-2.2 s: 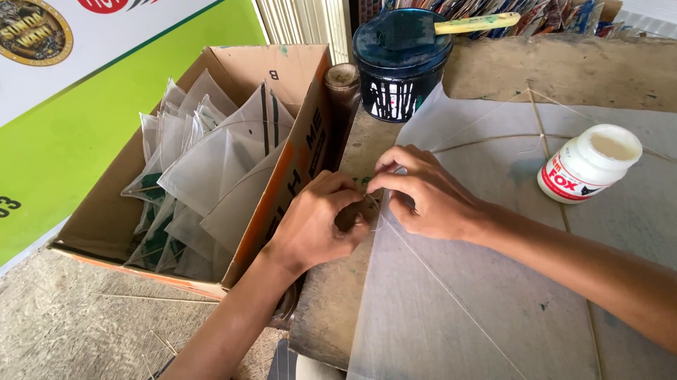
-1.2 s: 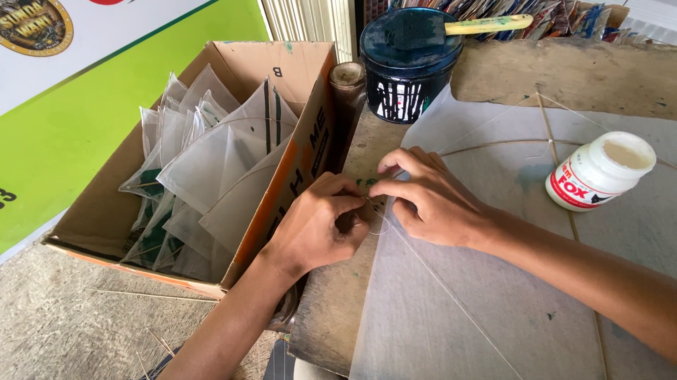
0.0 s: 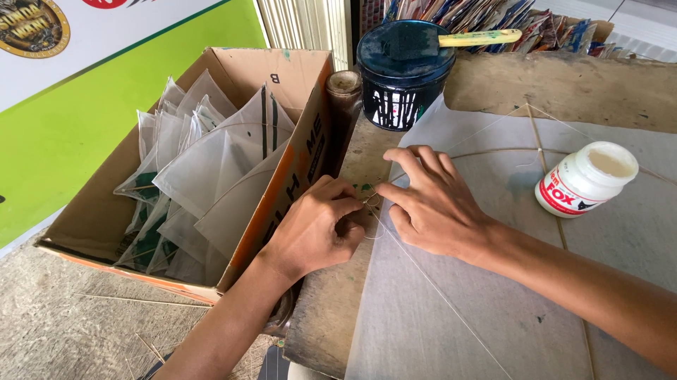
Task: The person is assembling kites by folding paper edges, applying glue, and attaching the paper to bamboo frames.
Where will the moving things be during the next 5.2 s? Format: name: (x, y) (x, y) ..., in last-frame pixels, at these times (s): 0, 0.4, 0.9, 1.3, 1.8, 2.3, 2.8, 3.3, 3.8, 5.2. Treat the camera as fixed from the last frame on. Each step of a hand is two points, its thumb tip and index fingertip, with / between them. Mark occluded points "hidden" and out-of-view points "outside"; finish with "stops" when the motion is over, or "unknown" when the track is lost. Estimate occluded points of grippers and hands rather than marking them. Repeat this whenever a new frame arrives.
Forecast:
bamboo kite frame with string: (562, 234) (556, 235) (556, 238) (559, 236) (558, 236) (560, 236) (560, 237) (561, 239) (573, 272) (581, 258)
left hand: (347, 221)/(363, 216) (345, 223)/(362, 217) (345, 222)/(362, 216) (345, 221)/(362, 216) (346, 220)/(360, 218) (346, 221)/(363, 216) (347, 222)/(364, 216) (347, 223)/(363, 216) (347, 225)/(360, 215) (559, 214)/(560, 154)
right hand: (403, 201)/(383, 193) (404, 203)/(385, 195) (395, 215)/(371, 207) (399, 211)/(371, 203) (400, 209)/(378, 203) (403, 205)/(381, 198) (402, 211)/(379, 202) (403, 210)/(377, 199) (458, 177)/(434, 153) (571, 203)/(570, 178)

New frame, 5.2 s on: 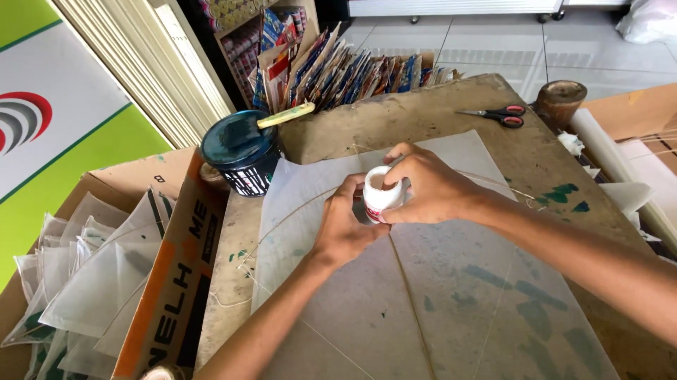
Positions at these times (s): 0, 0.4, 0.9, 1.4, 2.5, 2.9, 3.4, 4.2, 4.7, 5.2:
left hand: (389, 226)/(376, 180) (391, 226)/(378, 180) (392, 226)/(376, 180) (390, 224)/(370, 175) outside/(436, 358) outside/(435, 360) outside/(436, 361) outside/(434, 361) outside/(431, 356) (386, 348)/(412, 309)
right hand: (387, 217)/(385, 197) (388, 223)/(386, 202) (385, 224)/(390, 205) (417, 220)/(402, 176) outside outside outside outside outside (446, 268)/(461, 188)

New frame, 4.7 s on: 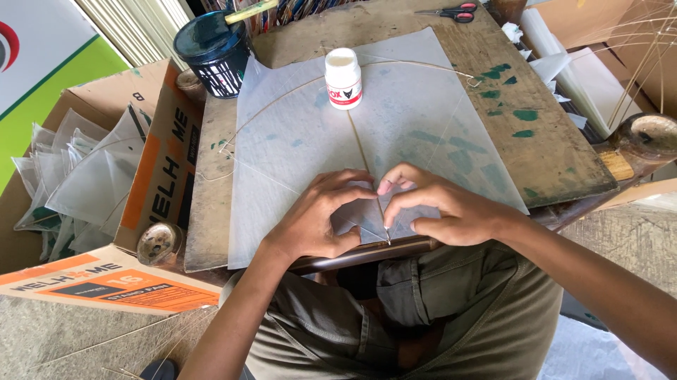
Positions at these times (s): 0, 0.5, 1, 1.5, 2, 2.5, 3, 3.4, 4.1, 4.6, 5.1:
white Fox glue jar: (343, 79) (343, 79) (354, 72) (417, 26) (421, 27) stops
left hand: (353, 234)/(380, 199) (347, 198)/(364, 165) (348, 91)/(340, 70) (408, 41)/(400, 20) (350, 51)/(345, 46) (333, 86)/(329, 84) (330, 78)/(334, 81) (338, 100)/(336, 94) (343, 119)/(339, 107) stops
right hand: (424, 227)/(389, 232) (395, 142)/(408, 73) (361, 92)/(382, 12) (414, 39)/outside (412, 29)/outside (341, 83)/(335, 42) (338, 78)/(334, 33) (346, 103)/(340, 55) (352, 86)/(328, 64) (356, 78)/(331, 73) (350, 71)/(329, 63)

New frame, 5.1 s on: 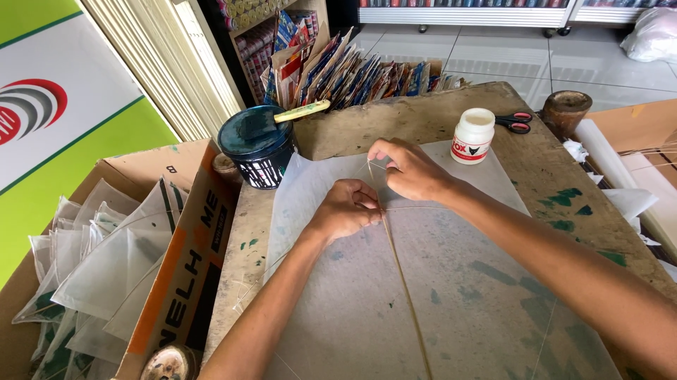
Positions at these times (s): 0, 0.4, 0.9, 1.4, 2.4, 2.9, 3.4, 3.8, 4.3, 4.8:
left hand: (380, 220)/(378, 203) (381, 219)/(379, 203) (380, 218)/(378, 202) (381, 217)/(378, 201) (378, 219)/(377, 201) (378, 217)/(376, 201) (379, 217)/(376, 201) (379, 218)/(374, 200) (379, 218)/(363, 186) (378, 219)/(364, 188)
right hand: (393, 169)/(369, 157) (391, 170)/(369, 160) (397, 187)/(370, 174) (393, 175)/(366, 158) (399, 193)/(374, 183) (401, 203)/(374, 188) (401, 202)/(375, 188) (405, 209)/(377, 196) (405, 217)/(378, 205) (408, 221)/(382, 209)

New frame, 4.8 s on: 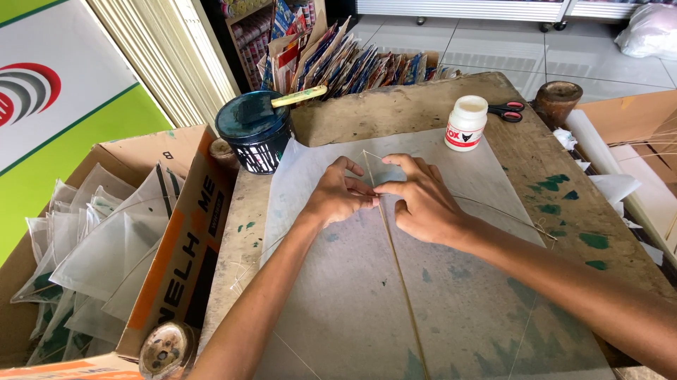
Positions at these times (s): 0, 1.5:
right hand: (404, 206)/(378, 194) (397, 177)/(370, 168)

